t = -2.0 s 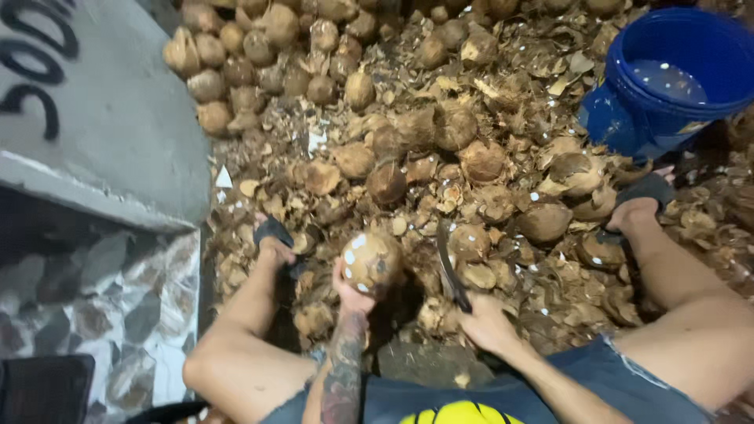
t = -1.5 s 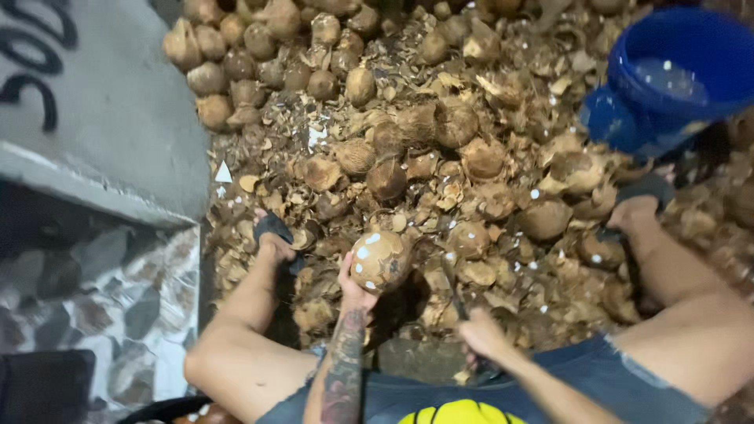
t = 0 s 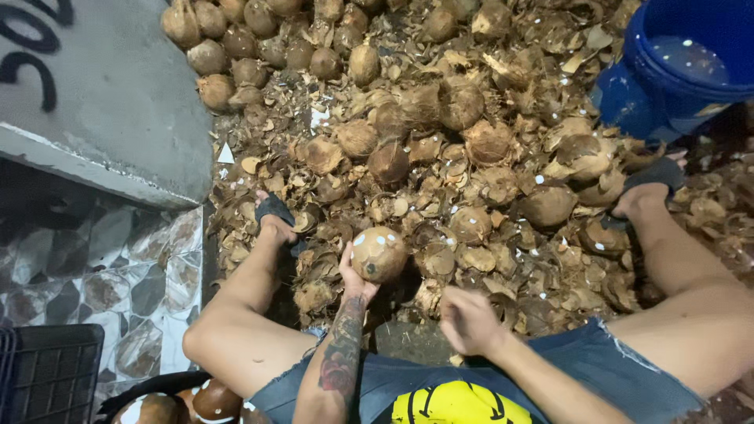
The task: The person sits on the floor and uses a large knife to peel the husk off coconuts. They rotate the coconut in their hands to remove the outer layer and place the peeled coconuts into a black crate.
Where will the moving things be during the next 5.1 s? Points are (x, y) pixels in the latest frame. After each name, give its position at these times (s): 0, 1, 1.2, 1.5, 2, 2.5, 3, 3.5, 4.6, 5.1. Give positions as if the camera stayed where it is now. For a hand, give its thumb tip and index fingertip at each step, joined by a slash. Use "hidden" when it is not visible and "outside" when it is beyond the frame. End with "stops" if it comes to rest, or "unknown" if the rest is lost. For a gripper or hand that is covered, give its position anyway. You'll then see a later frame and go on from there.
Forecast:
large curved knife: hidden (414, 274) (404, 277) (400, 282) (459, 268) (434, 278) (453, 273) (430, 277) (425, 280) (533, 293)
left hand: (350, 247)/(376, 241) (358, 239)/(379, 233) (356, 241)/(379, 231) (366, 249)/(383, 238) (365, 241)/(386, 237) (367, 247)/(387, 236) (352, 246)/(383, 236) (360, 249)/(378, 240) (350, 248)/(375, 239) (367, 251)/(385, 247)
right hand: (445, 318)/(446, 326) (443, 327)/(443, 329) (420, 337)/(431, 327) (409, 345)/(405, 337) (443, 340)/(450, 337) (448, 329)/(451, 332) (448, 311)/(458, 324) (444, 328)/(444, 309) (439, 327)/(449, 327) (453, 316)/(461, 323)

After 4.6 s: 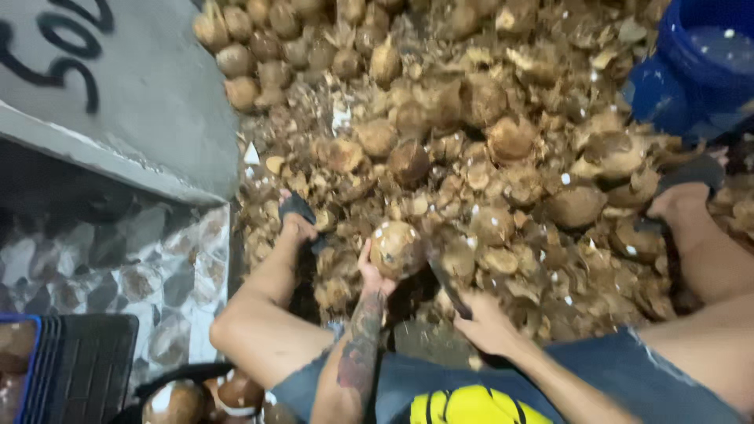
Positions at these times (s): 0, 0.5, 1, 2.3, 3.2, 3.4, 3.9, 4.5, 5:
large curved knife: (443, 277) (554, 289) (489, 243) (441, 302) (463, 259) (472, 329) (446, 319) (463, 300) (452, 301)
left hand: (369, 243)/(393, 235) (386, 247)/(404, 243) (366, 244)/(392, 236) (363, 242)/(392, 238) (366, 242)/(400, 239) (380, 246)/(406, 248) (372, 244)/(402, 241) (370, 245)/(402, 243) (381, 241)/(411, 237)
right hand: (457, 324)/(467, 324) (470, 310)/(478, 318) (471, 307)/(478, 309) (473, 330)/(471, 317) (471, 308)/(486, 315) (467, 325)/(476, 330) (469, 339)/(476, 327) (459, 319)/(480, 316) (455, 328)/(474, 323)

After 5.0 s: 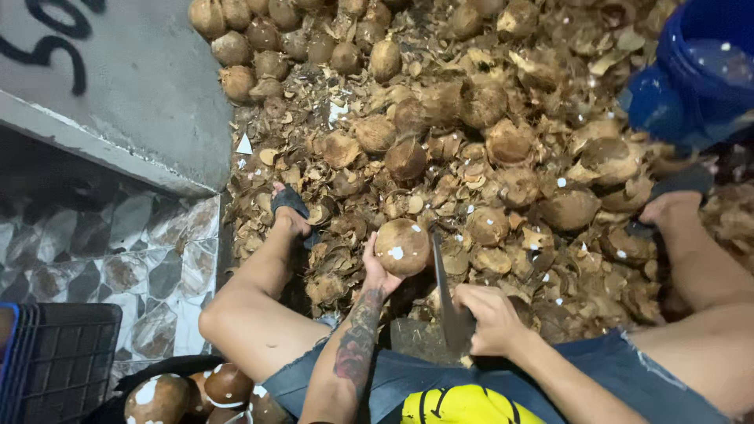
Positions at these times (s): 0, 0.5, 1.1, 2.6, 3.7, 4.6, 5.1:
large curved knife: (445, 300) (459, 264) (461, 285) (476, 250) (428, 304) (445, 253) (432, 227)
peeled coconut with white spots: (402, 247) (398, 244) (401, 248) (398, 237) (396, 244) (399, 251) (367, 229)
left hand: (375, 238)/(404, 235) (370, 234)/(399, 233) (380, 235)/(403, 233) (361, 229)/(395, 221) (374, 236)/(404, 235) (379, 236)/(394, 239) (333, 216)/(350, 208)
right hand: (447, 327)/(466, 323) (475, 321)/(469, 319) (464, 324)/(467, 322) (485, 307)/(501, 305) (458, 331)/(455, 320) (472, 288)/(479, 287) (352, 239)/(368, 204)

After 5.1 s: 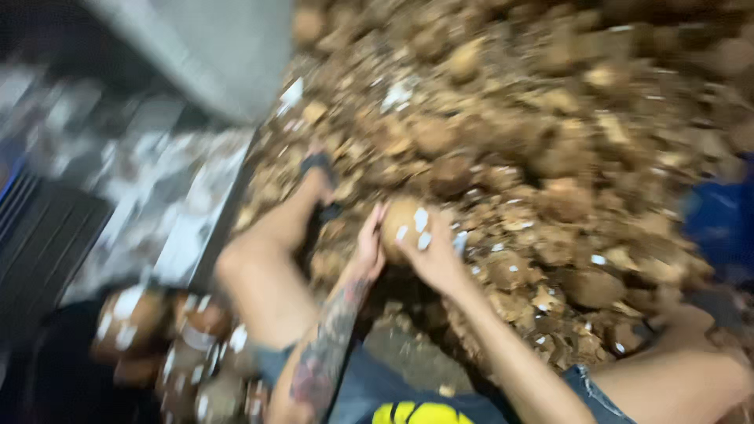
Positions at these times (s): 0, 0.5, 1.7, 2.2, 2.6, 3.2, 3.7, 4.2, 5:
large curved knife: (459, 244) (459, 244) (459, 244) (459, 244) (459, 244) (454, 292) (639, 289) (665, 287) (452, 296)
peeled coconut with white spots: (406, 230) (171, 264) (204, 301) (204, 301) hidden hidden hidden hidden hidden
hairy brown coconut: (507, 270) (507, 270) (507, 270) (507, 270) (507, 270) (507, 270) (514, 277) (496, 270) (425, 269)
left hand: (382, 203)/(397, 201) (117, 276)/(128, 242) (158, 314)/(160, 312) (172, 263)/(166, 259) (419, 134)/(417, 121) (431, 208)/(429, 208) (518, 296)/(501, 277) (518, 285)/(494, 259) (419, 250)/(427, 251)
right hand: (397, 239)/(425, 211) (158, 269)/(165, 244) (223, 280)/(208, 253) (422, 117)/(425, 75) (582, 195)/(581, 185) (484, 355)/(499, 357) (610, 345)/(612, 328) (620, 332)/(624, 327) (448, 345)/(460, 361)

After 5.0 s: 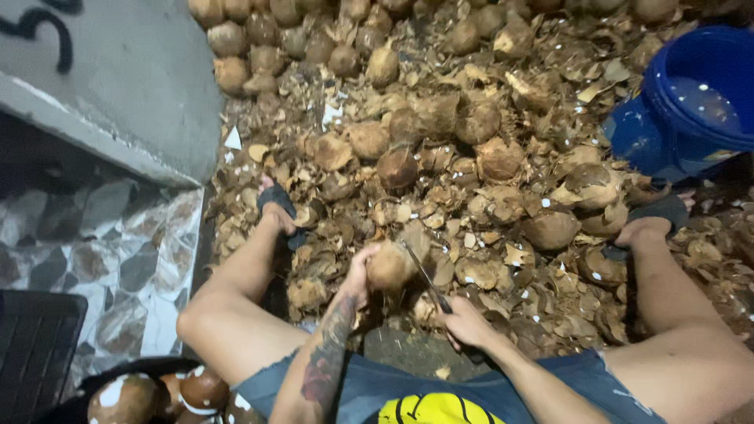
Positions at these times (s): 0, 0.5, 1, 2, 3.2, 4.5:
large curved knife: (426, 280) (433, 280) (471, 253) (467, 186) (535, 182) (527, 67)
hairy brown coconut: (391, 265) (396, 270) (419, 291) (400, 254) (452, 251) (395, 262)
left hand: (378, 250)/(388, 248) (386, 254)/(391, 249) (421, 318)/(428, 280) (398, 272)/(411, 230) (444, 255)/(441, 234) (386, 246)/(406, 250)
right hand: (435, 325)/(449, 335) (435, 328)/(446, 336) (434, 301)/(445, 281) (425, 244)/(437, 229) (506, 181)/(518, 188) (512, 98)/(548, 66)

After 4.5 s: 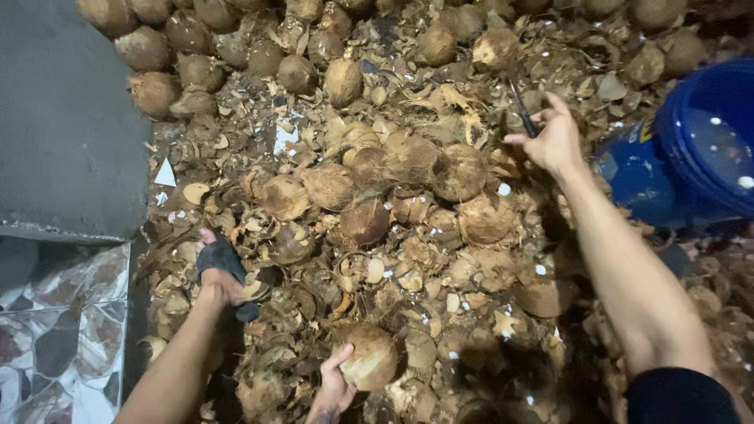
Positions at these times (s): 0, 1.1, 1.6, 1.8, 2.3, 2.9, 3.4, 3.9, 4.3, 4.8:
large curved knife: (522, 112) outside (398, 412) outside outside (395, 387) (418, 402) outside outside (422, 394)
hairy brown coconut: (366, 357) (341, 346) (351, 356) (354, 347) (344, 352) (355, 352) (350, 354) (351, 352) (352, 357) (347, 350)
left hand: (354, 339)/(380, 332) (295, 331)/(346, 316) (338, 354)/(348, 325) (336, 337)/(338, 332) (326, 339)/(346, 329) (343, 351)/(354, 325) (328, 345)/(354, 330) (330, 340)/(354, 333) (328, 340)/(351, 331) (318, 338)/(345, 325)
right hand: (501, 143)/(544, 100) outside outside outside outside outside outside/(425, 412) outside outside outside

